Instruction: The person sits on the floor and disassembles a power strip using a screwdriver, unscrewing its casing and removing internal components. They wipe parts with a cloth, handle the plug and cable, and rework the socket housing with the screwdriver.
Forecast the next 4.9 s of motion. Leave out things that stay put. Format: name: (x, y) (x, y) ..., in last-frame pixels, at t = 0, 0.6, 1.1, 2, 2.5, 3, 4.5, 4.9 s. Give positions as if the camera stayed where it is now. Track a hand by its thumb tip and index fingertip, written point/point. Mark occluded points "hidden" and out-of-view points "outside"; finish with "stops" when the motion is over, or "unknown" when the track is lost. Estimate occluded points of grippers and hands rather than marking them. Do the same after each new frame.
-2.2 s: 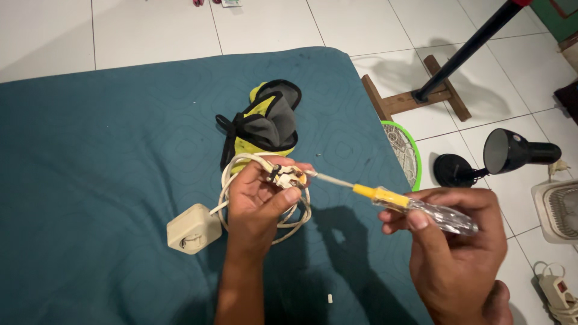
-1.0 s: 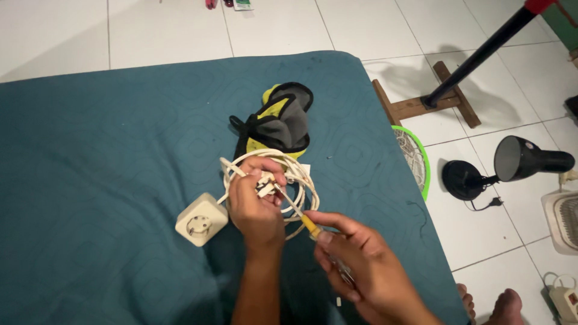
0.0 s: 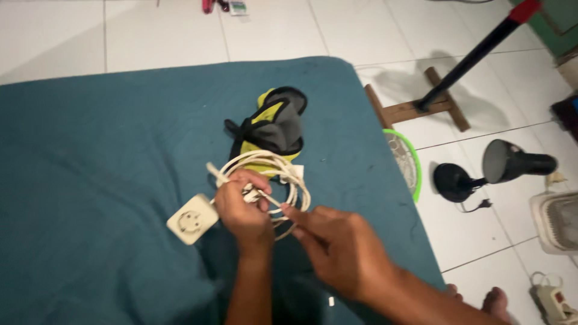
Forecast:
yellow and clear-handled screwdriver: (291, 215) (295, 218) (288, 202) (337, 238) (327, 235) (313, 238) (338, 226) (324, 225)
white extension cord with plug and socket: (254, 193) (260, 191) (263, 187) (265, 194) (272, 195) (264, 195) stops
left hand: (256, 186)/(260, 188) (245, 170)/(258, 185) (251, 165)/(268, 177) (239, 158)/(279, 185) (254, 165)/(288, 187) (238, 165)/(277, 186) (244, 157)/(284, 176) (270, 158)/(291, 174)
right hand: (302, 235)/(290, 209) (287, 225)/(272, 201) (299, 221)/(280, 195) (334, 255)/(321, 221) (316, 251)/(308, 218) (299, 245)/(293, 210) (331, 243)/(320, 211) (321, 239)/(312, 205)

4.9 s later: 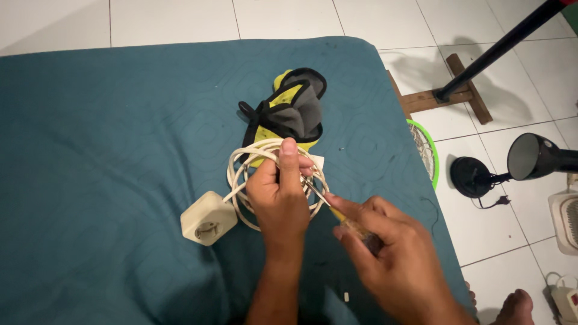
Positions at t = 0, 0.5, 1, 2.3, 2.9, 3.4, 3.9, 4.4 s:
yellow and clear-handled screwdriver: (343, 219) (354, 221) (353, 232) (368, 223) (359, 223) (369, 218) (353, 219) (368, 191)
white extension cord with plug and socket: (282, 183) (284, 181) (286, 183) (283, 184) (280, 187) (277, 181) (278, 186) (272, 169)
left hand: (288, 145)/(310, 164) (251, 146)/(298, 157) (258, 143)/(304, 154) (263, 141)/(298, 172) (276, 148)/(303, 175) (272, 149)/(274, 145) (267, 145)/(297, 171) (243, 136)/(273, 140)
right hand: (340, 234)/(331, 197) (349, 242)/(341, 210) (348, 249)/(335, 215) (377, 243)/(360, 214) (358, 243)/(341, 216) (371, 236)/(355, 209) (350, 238)/(333, 213) (372, 213)/(355, 186)

